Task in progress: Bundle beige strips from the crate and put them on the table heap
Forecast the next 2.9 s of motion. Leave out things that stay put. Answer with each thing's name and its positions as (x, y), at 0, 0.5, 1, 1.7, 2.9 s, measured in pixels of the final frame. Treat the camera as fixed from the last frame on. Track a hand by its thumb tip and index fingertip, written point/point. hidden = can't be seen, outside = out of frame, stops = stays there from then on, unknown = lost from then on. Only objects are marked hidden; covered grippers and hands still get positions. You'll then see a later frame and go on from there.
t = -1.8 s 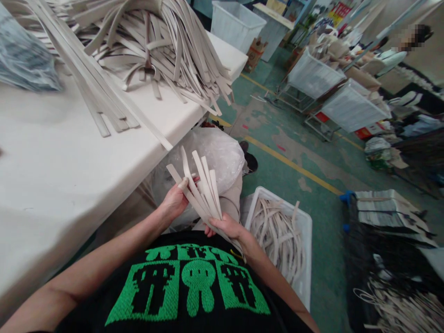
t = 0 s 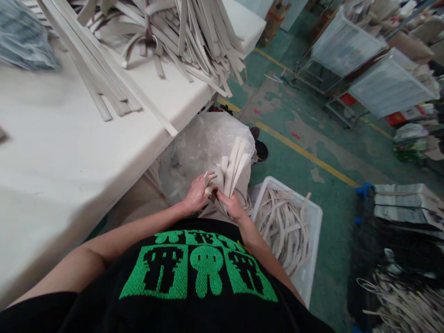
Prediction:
bundle of beige strips: (229, 180) (236, 180) (236, 178) (220, 170) (244, 170)
clear plastic tie strip: hidden hidden hidden (200, 185) (200, 173)
left hand: (215, 186)/(218, 182) (198, 178)/(189, 184) (195, 179)/(191, 181) (202, 194)/(197, 197) (185, 174)/(185, 177)
right hand: (217, 191)/(212, 189) (225, 183)/(222, 192) (222, 183)/(220, 191) (205, 176)/(201, 178) (230, 174)/(228, 172)

